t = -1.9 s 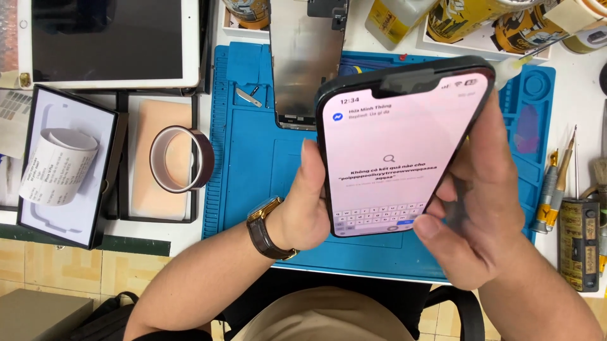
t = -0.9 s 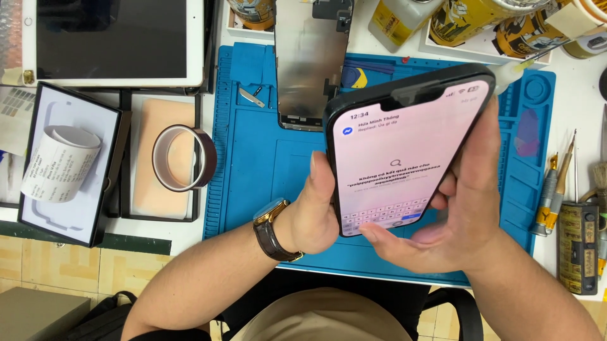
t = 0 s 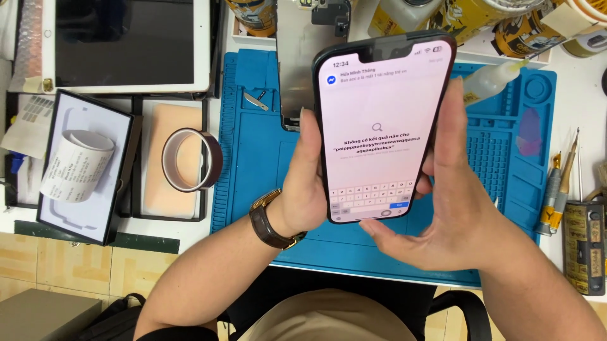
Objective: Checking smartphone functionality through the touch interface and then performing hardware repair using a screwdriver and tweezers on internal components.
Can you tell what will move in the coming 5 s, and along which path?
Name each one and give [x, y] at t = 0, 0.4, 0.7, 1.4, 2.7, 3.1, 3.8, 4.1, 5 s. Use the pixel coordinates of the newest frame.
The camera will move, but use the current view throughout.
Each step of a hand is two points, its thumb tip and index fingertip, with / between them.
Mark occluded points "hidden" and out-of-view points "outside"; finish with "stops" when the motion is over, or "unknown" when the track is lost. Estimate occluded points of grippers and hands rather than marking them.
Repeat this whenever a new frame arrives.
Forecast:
dark blue smartphone: [377, 133] [391, 140] [390, 142] [397, 152] [385, 134] [390, 137] [392, 140] [390, 139] [400, 148]
left hand: [304, 118]/[394, 116] [327, 118]/[405, 108] [324, 122]/[418, 125] [339, 124]/[412, 121] [320, 101]/[423, 116] [324, 105]/[428, 120] [325, 109]/[431, 128] [321, 107]/[431, 131] [337, 118]/[432, 130]
right hand: [364, 217]/[456, 82] [395, 195]/[473, 76] [403, 189]/[479, 80] [432, 177]/[471, 78] [526, 210]/[456, 66] [504, 215]/[462, 67] [484, 218]/[471, 72] [480, 217]/[470, 69] [466, 179]/[456, 78]

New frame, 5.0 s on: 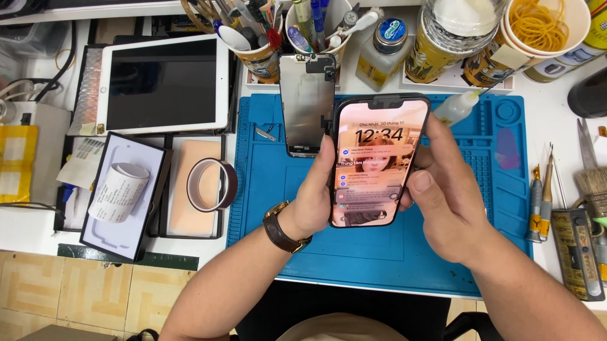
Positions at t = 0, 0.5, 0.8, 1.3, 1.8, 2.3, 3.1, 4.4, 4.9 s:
dark blue smartphone: [376, 161] [373, 160] [375, 160] [375, 159] [375, 159] [375, 159] [387, 171] stops
left hand: [325, 140]/[404, 147] [326, 138]/[398, 141] [324, 137]/[401, 140] [325, 135]/[395, 132] [326, 135]/[394, 130] [327, 138]/[402, 145] [343, 157]/[414, 168] [343, 155]/[415, 163] [343, 155]/[419, 162]
right hand: [419, 178]/[412, 106] [385, 185]/[416, 102] [410, 171]/[414, 105] [397, 173]/[416, 104] [396, 173]/[414, 104] [390, 179]/[411, 102] [437, 160]/[401, 144] [437, 159]/[403, 139] [439, 157]/[401, 138]

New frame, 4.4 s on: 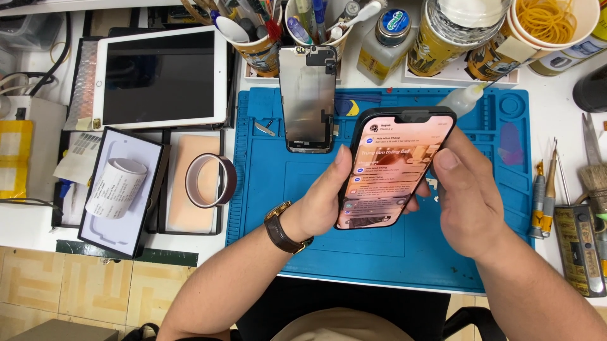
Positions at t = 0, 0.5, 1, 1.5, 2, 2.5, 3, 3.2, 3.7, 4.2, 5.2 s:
dark blue smartphone: [390, 169] [389, 169] [374, 154] [371, 150] [370, 150] [371, 151] [367, 149] [368, 147] [369, 147] stops
left hand: [343, 150]/[417, 158] [343, 150]/[422, 157] [329, 128]/[391, 123] [323, 128]/[399, 139] [321, 126]/[391, 127] [323, 128]/[400, 140] [318, 127]/[392, 130] [320, 126]/[392, 136] [320, 127]/[387, 130] [323, 128]/[393, 140] [324, 128]/[397, 142]
right hand: [440, 154]/[405, 134] [442, 152]/[403, 133] [393, 179]/[417, 94] [366, 202]/[421, 88] [387, 188]/[423, 91] [365, 210]/[423, 90] [365, 221]/[419, 86] [369, 192]/[418, 88] [380, 187]/[424, 90] [362, 202]/[425, 89] [358, 205]/[422, 90]

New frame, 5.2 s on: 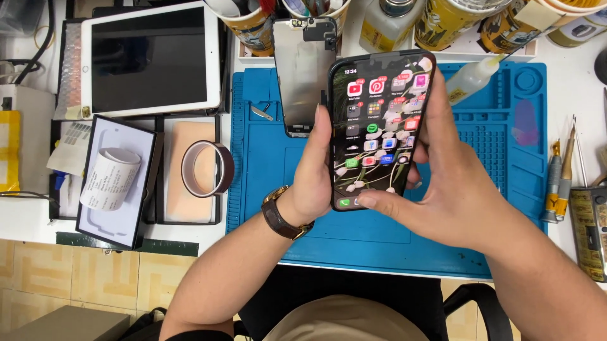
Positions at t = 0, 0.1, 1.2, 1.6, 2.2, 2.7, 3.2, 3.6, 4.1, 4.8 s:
dark blue smartphone: [377, 133] [378, 131] [376, 131] [375, 132] [379, 135] [381, 137] [381, 136] [389, 145] [383, 140] [385, 139]
left hand: [323, 110]/[404, 124] [324, 110]/[403, 122] [323, 110]/[402, 125] [322, 111]/[383, 100] [328, 113]/[390, 107] [328, 114]/[390, 106] [327, 112]/[406, 120] [340, 126]/[402, 127] [337, 114]/[397, 107] [338, 117]/[392, 107]
right hand: [362, 193]/[433, 64] [370, 188]/[436, 66] [362, 190]/[429, 63] [378, 176]/[434, 68] [391, 158]/[450, 62] [381, 163]/[449, 60] [368, 181]/[450, 58] [407, 160]/[447, 57] [409, 159]/[441, 58] [411, 158]/[445, 54]

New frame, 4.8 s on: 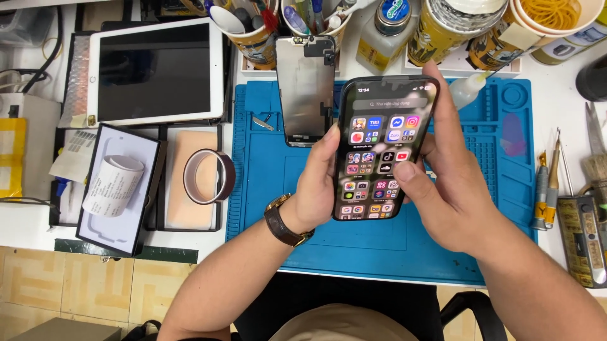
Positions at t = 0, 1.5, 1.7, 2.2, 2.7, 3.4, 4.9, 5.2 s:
dark blue smartphone: [380, 149] [382, 148] [382, 148] [380, 148] [355, 133] [432, 314] [261, 238] [256, 236]
left hand: [336, 128]/[387, 119] [334, 133]/[380, 126] [333, 134]/[379, 126] [332, 130]/[385, 127] [319, 123]/[389, 102] outside/[468, 288] [221, 230]/[281, 213] [218, 240]/[274, 204]
right hand: [404, 166]/[434, 71] [378, 175]/[438, 72] [378, 178]/[432, 74] [379, 174]/[433, 73] outside [398, 297]/[413, 273] [319, 326]/[304, 301] outside/[276, 331]

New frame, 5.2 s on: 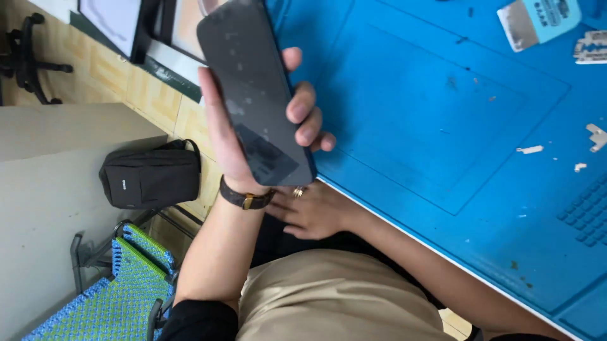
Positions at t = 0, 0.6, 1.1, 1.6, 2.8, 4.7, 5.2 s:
dark blue smartphone: [256, 93] [251, 115] [217, 133] [268, 203] [257, 38] hidden outside
left hand: [203, 74]/[298, 56] [204, 72]/[307, 99] [162, 101]/[261, 110] [248, 207]/[327, 189] [224, 106]/[225, 67] outside [495, 74]/[496, 92]
right hand: [283, 227]/[261, 205] [385, 184]/[397, 163] [350, 260]/[357, 247] [276, 258]/[294, 208] [243, 110]/[275, 74] unknown

